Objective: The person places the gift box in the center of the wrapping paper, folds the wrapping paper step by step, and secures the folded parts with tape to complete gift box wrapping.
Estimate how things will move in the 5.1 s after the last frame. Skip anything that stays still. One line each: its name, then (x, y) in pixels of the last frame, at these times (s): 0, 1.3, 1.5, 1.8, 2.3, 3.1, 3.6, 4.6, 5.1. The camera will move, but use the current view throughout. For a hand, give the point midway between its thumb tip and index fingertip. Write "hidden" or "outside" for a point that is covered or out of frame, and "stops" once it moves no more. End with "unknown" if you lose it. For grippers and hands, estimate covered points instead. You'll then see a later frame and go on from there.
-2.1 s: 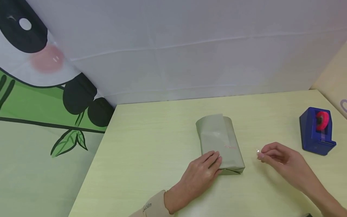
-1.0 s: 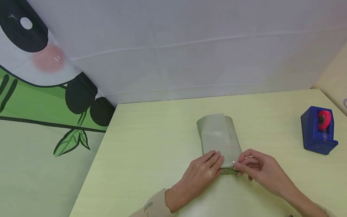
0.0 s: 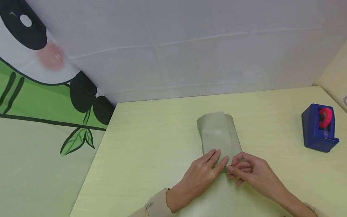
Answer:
gift box in green wrapping paper: (221, 143) (221, 143) (221, 143) (221, 143) (221, 143) (221, 143) (226, 142) (228, 140) (231, 139)
left hand: (217, 160) (218, 160) (218, 160) (218, 160) (218, 160) (215, 158) (202, 145) (202, 141) (203, 139)
right hand: (225, 167) (226, 169) (225, 169) (224, 167) (225, 167) (226, 162) (231, 149) (231, 140) (234, 138)

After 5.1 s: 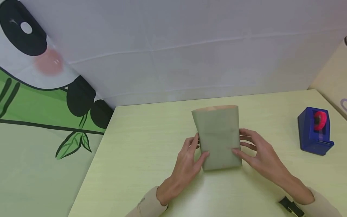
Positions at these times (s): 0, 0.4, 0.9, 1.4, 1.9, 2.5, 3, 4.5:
gift box in green wrapping paper: (219, 139) (219, 139) (221, 140) (221, 141) (219, 142) (222, 135) (226, 129) (221, 139)
left hand: (198, 142) (198, 142) (198, 144) (197, 145) (198, 145) (203, 139) (211, 134) (208, 139)
right hand: (229, 141) (231, 143) (232, 145) (235, 150) (230, 152) (230, 141) (230, 135) (224, 141)

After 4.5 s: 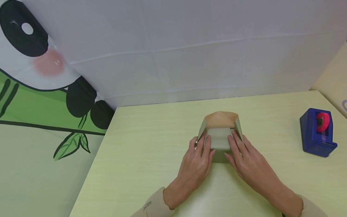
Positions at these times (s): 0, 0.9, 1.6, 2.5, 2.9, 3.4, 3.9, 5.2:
gift box in green wrapping paper: (220, 142) (216, 154) (215, 152) (217, 147) (218, 147) (215, 146) (216, 147) (221, 135)
left hand: (207, 143) (196, 147) (191, 142) (196, 142) (197, 140) (194, 137) (195, 138) (199, 128)
right hand: (223, 145) (225, 150) (229, 148) (226, 145) (225, 144) (225, 141) (222, 131) (219, 122)

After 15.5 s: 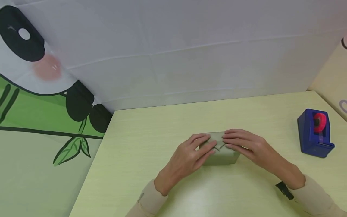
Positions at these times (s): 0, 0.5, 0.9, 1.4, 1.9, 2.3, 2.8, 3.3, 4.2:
gift box in green wrapping paper: (219, 149) (220, 149) (221, 149) (224, 140) (227, 140) (226, 140) (224, 140) (224, 139) (225, 136)
right hand: (223, 144) (222, 149) (223, 152) (230, 137) (234, 139) (234, 139) (242, 136) (258, 129) (291, 118)

